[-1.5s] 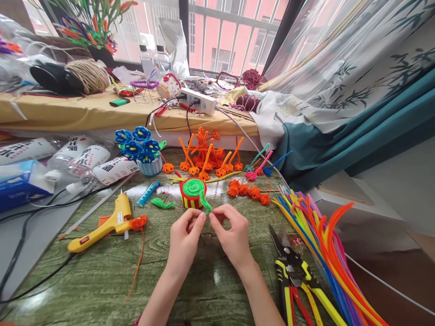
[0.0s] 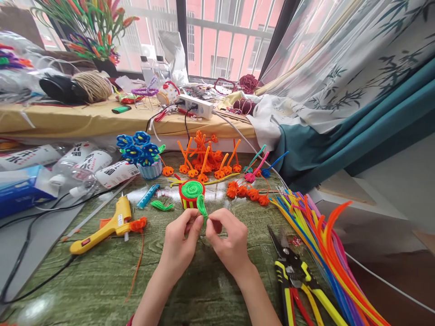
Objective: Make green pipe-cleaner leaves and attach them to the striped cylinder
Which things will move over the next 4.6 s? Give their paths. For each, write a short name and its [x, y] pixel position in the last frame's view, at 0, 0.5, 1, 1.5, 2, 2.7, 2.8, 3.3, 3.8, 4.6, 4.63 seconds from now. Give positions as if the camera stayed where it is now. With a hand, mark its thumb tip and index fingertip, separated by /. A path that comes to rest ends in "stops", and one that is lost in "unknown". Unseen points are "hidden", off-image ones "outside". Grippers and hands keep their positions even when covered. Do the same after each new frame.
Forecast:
green pipe-cleaner leaf: [201, 206] [201, 208] [203, 207] [200, 209] [199, 207] [210, 201] stops
right hand: [210, 222]/[206, 228] [211, 210]/[201, 221] [204, 220]/[208, 221] [209, 223]/[206, 226] [209, 219]/[206, 225] [214, 213]/[212, 224] [213, 214]/[211, 225] [214, 213]/[213, 224] [214, 216]/[214, 227] [210, 210]/[206, 215] [211, 210]/[207, 217]

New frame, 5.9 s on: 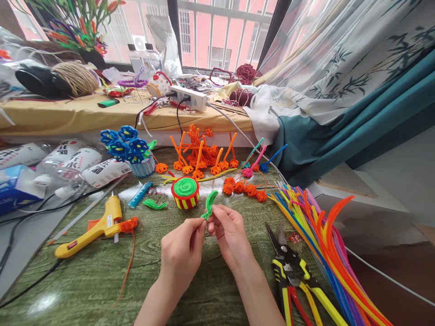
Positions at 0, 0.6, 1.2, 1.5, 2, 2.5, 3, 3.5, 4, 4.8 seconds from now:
green pipe-cleaner leaf: [210, 204] [210, 204] [211, 202] [207, 201] [207, 200] [209, 200] [206, 200] [208, 200] [201, 202] [207, 202]
left hand: [202, 225]/[206, 228] [204, 224]/[204, 224] [210, 221]/[212, 227] [209, 221]/[210, 226] [207, 219]/[207, 220] [206, 219]/[201, 224] [206, 221]/[201, 228] [207, 224]/[210, 223] [206, 223]/[207, 223] [202, 222]/[206, 225]
right hand: [212, 205]/[209, 217] [213, 205]/[210, 217] [213, 205]/[212, 218] [210, 208]/[208, 219] [203, 215]/[205, 215] stops

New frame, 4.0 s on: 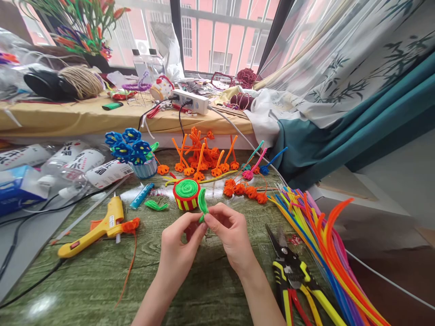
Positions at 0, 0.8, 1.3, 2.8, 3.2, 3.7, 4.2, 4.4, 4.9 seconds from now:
green pipe-cleaner leaf: [203, 203] [208, 203] [205, 204] [209, 206] [209, 205] [206, 205] [201, 205] [199, 206] [192, 206]
left hand: [207, 223]/[208, 224] [204, 222]/[207, 226] [203, 224]/[206, 230] [201, 224]/[203, 223] [203, 221]/[204, 222] [207, 222]/[211, 222] [205, 221]/[209, 228] [202, 218]/[203, 223] [200, 215]/[197, 221]
right hand: [204, 217]/[205, 218] [205, 216]/[204, 219] [200, 221]/[203, 218] [202, 217]/[205, 223] [206, 212]/[206, 218] [206, 213]/[205, 217] [201, 217]/[200, 217] [200, 217]/[200, 219] [197, 219]/[197, 223]

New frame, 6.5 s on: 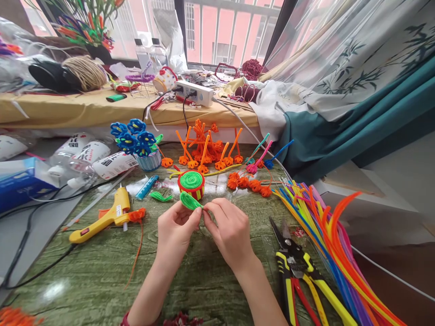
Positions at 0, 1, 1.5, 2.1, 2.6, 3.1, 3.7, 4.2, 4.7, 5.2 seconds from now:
green pipe-cleaner leaf: [190, 202] [186, 201] [189, 202] [196, 206] [187, 200] [187, 201] [195, 204] [199, 207] [184, 200] [193, 202]
left hand: [204, 209]/[201, 208] [198, 206]/[195, 212] [202, 209]/[200, 208] [203, 215]/[203, 215] [200, 207]/[198, 212] [201, 206]/[197, 213] [203, 212]/[202, 213] [203, 214]/[204, 221] [198, 206]/[196, 211] [205, 209]/[200, 215]
right hand: [205, 208]/[202, 214] [207, 207]/[204, 211] [206, 208]/[203, 211] [207, 212]/[205, 216] [205, 213]/[205, 215] [210, 206]/[209, 208] [208, 208]/[204, 213] [209, 211]/[206, 218] [205, 211]/[199, 213] [205, 211]/[207, 211]

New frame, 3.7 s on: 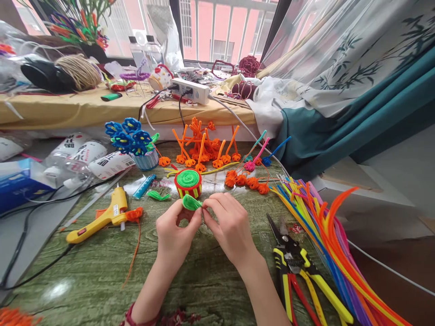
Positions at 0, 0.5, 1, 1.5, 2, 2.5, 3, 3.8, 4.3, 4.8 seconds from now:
green pipe-cleaner leaf: [191, 203] [196, 205] [180, 199] [189, 200] [193, 201] [192, 202] [193, 202] [185, 199] stops
left hand: [200, 211]/[199, 211] [200, 212]/[200, 219] [194, 204]/[192, 209] [201, 207]/[197, 213] [206, 210]/[201, 217] [203, 207]/[196, 218] [205, 211]/[197, 222] [196, 201]/[192, 208] [198, 208]/[193, 213] [200, 209]/[195, 215]
right hand: [204, 206]/[201, 212] [205, 209]/[202, 216] [201, 209]/[195, 211] [201, 209]/[203, 209] [196, 215]/[204, 213] [201, 217]/[209, 217] [202, 217]/[205, 218] [206, 209]/[197, 214] [201, 211]/[206, 214] [201, 219]/[204, 217]

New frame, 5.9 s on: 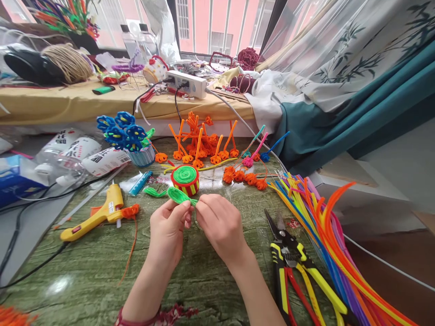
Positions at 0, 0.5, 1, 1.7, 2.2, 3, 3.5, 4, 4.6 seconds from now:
green pipe-cleaner leaf: [179, 197] [182, 198] [185, 199] [186, 199] [185, 199] [180, 197] [175, 195] [182, 198] [188, 203]
left hand: [193, 201]/[188, 207] [189, 198]/[185, 209] [195, 205]/[192, 207] [196, 207]/[189, 216] [197, 206]/[191, 213] [192, 204]/[187, 207] [189, 200]/[182, 207] [192, 205]/[191, 211] [196, 212]/[193, 219]
right hand: [197, 208]/[192, 215] [195, 212]/[193, 220] [200, 212]/[195, 223] [201, 211]/[200, 214] [196, 220]/[202, 212] [192, 208]/[195, 212] [194, 207]/[191, 213] [197, 205]/[191, 225] [199, 219]/[200, 230]

